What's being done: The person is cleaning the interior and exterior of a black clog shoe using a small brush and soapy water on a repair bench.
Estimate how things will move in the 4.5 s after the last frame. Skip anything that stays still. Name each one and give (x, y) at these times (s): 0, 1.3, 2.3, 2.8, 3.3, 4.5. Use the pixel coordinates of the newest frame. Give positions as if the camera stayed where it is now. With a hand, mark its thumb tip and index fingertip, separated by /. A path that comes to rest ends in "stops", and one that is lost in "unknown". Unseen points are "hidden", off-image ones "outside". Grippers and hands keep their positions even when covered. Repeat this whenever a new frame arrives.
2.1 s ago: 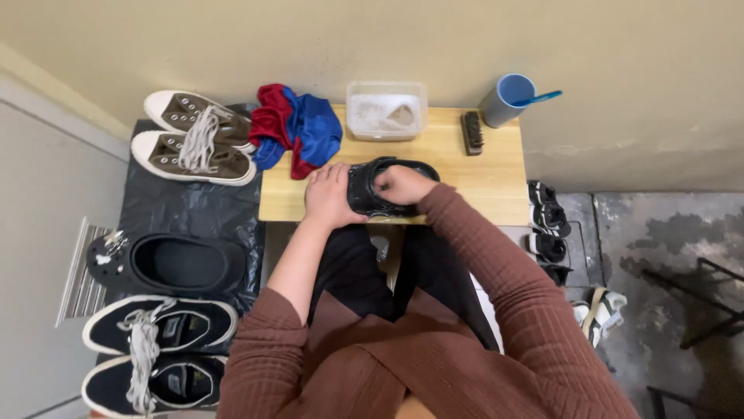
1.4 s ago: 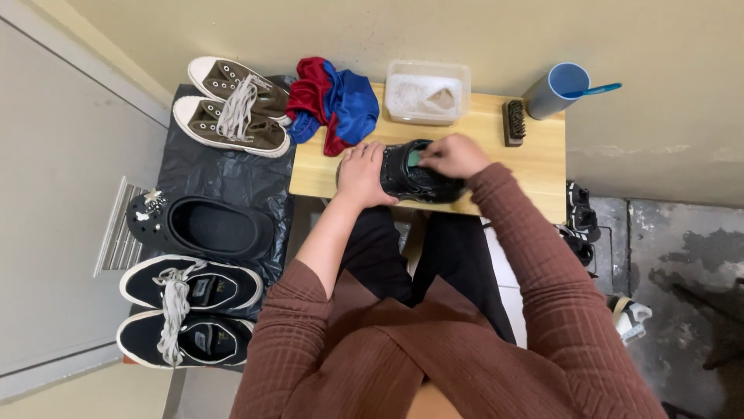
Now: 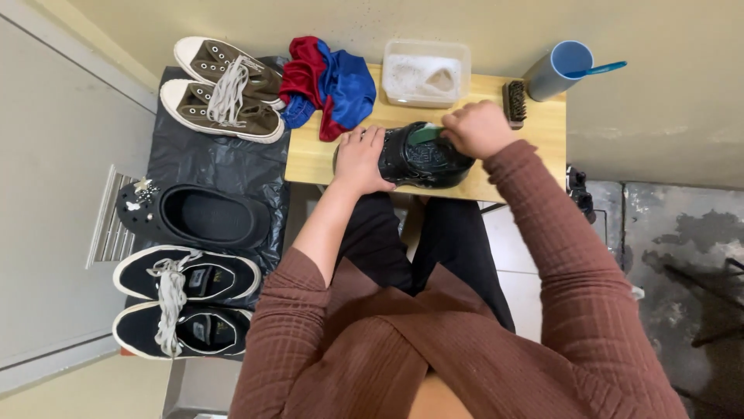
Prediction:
black clog shoe: (403, 156) (406, 157) (417, 152) (410, 154) (414, 151) (418, 147)
green scrub brush: (436, 133) (487, 90) (463, 87) (468, 79) (425, 121) (414, 152)
left hand: (392, 189)/(381, 129) (396, 187)/(383, 129) (434, 164)/(419, 134) (379, 187)/(348, 128) (389, 184)/(355, 133) (388, 186)/(359, 131)
right hand: (445, 135)/(452, 128) (490, 96)/(506, 106) (472, 92)/(479, 88) (474, 84)/(484, 88) (427, 129)/(433, 125) (414, 164)/(418, 162)

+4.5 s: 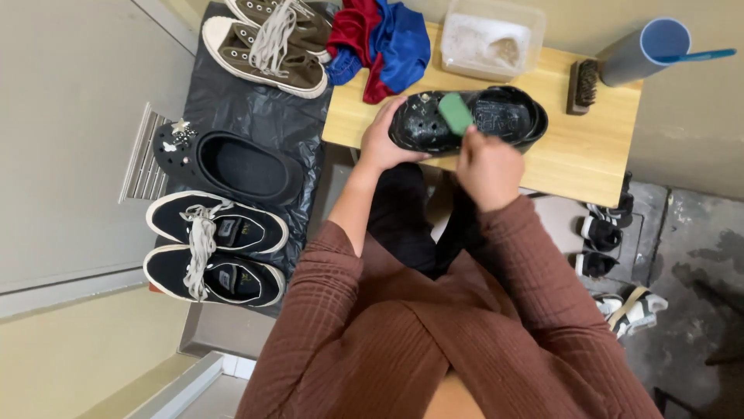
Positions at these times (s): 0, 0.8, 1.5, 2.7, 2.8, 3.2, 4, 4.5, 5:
green scrub brush: (465, 126) (471, 146) (465, 162) (505, 161) (502, 163) (503, 162) (514, 163) (546, 160) (555, 154)
right hand: (464, 139)/(467, 138) (473, 168)/(471, 159) (471, 180)/(474, 184) (518, 160)/(523, 168) (513, 162)/(521, 166) (515, 159)/(527, 170) (519, 161)/(529, 166) (554, 160)/(567, 159) (563, 158)/(582, 152)

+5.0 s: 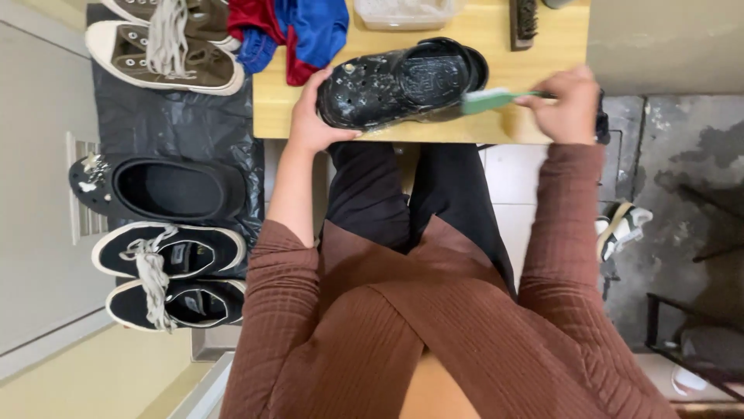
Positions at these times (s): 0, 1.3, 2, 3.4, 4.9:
green scrub brush: (505, 98) (405, 132) (343, 133) (479, 94) (492, 88)
right hand: (514, 100)/(531, 90) (417, 128)/(430, 134) (348, 148)/(356, 141) (482, 103)/(483, 109) (500, 98)/(505, 96)

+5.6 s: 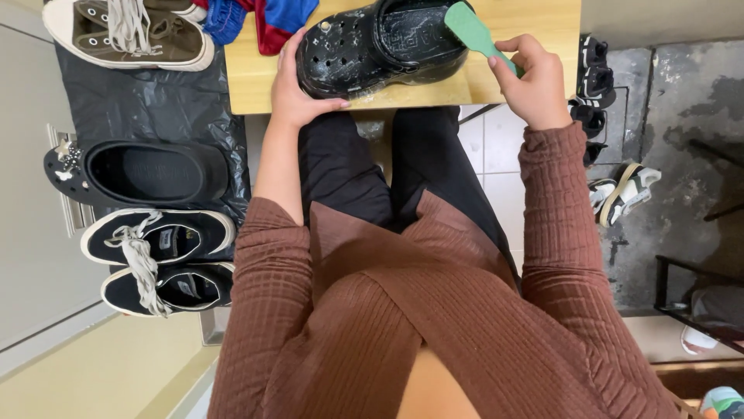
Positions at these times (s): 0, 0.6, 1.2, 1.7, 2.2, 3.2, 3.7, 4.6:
green scrub brush: (487, 47) (479, 46) (463, 16) (411, 43) (414, 28) (420, 41) (451, 17) (450, 31)
right hand: (494, 59)/(497, 53) (486, 59)/(490, 55) (471, 20)/(476, 17) (415, 45)/(417, 43) (421, 22)/(421, 28) (424, 33)/(427, 38) (459, 22)/(465, 22) (453, 40)/(462, 43)

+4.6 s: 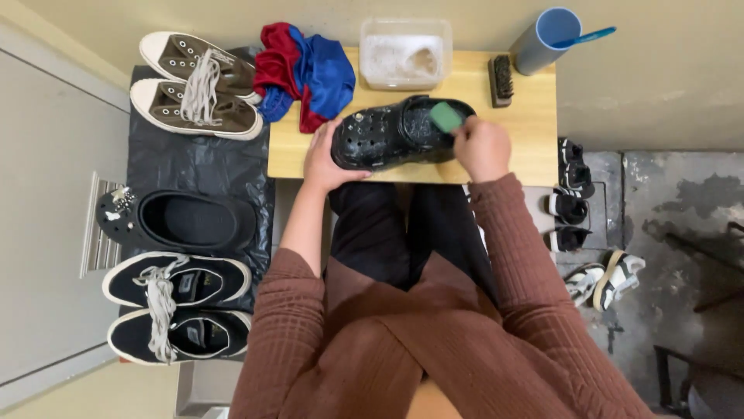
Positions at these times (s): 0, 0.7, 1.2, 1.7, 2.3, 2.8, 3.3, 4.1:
green scrub brush: (456, 126) (463, 130) (467, 134) (433, 109) (436, 110) (444, 119) (468, 118) (455, 121)
right hand: (458, 132)/(465, 135) (461, 136)/(470, 139) (474, 140)/(478, 133) (442, 111)/(448, 110) (438, 116)/(452, 110) (448, 124)/(462, 124) (476, 120)/(490, 124) (455, 128)/(470, 130)

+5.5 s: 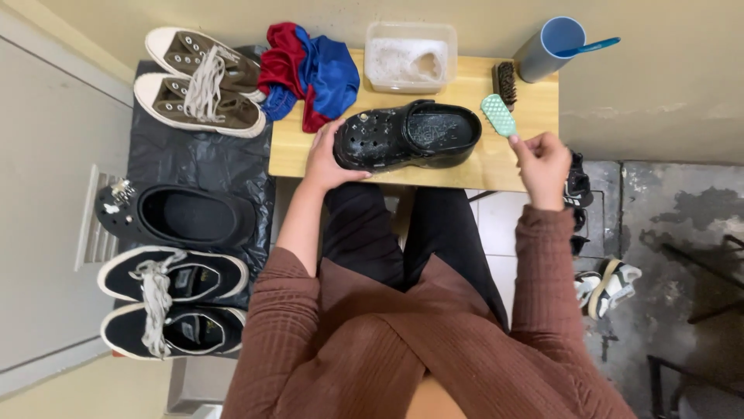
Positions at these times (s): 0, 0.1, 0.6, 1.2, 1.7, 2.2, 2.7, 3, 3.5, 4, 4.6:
black clog shoe: (407, 136) (407, 138) (411, 127) (417, 115) (420, 146) (416, 141) (416, 142) (421, 146) stops
green scrub brush: (508, 130) (515, 135) (513, 111) (518, 90) (503, 121) (497, 118) (490, 138) (471, 157) (490, 147) (449, 163) (501, 149)
left hand: (367, 180)/(343, 120) (368, 183)/(342, 118) (373, 167)/(342, 109) (372, 150)/(345, 97) (383, 173)/(358, 150) (384, 151)/(359, 144) (386, 150)/(351, 137) (404, 161)/(360, 129) (401, 158)/(360, 127) stops
right hand: (512, 137)/(522, 149) (518, 142)/(515, 155) (512, 122)/(492, 123) (519, 98)/(505, 110) (503, 125)/(504, 143) (497, 121)/(494, 140) (492, 147)/(490, 152) (467, 166)/(471, 165) (489, 154)/(490, 156) (448, 174)/(450, 176) (501, 157)/(502, 162)

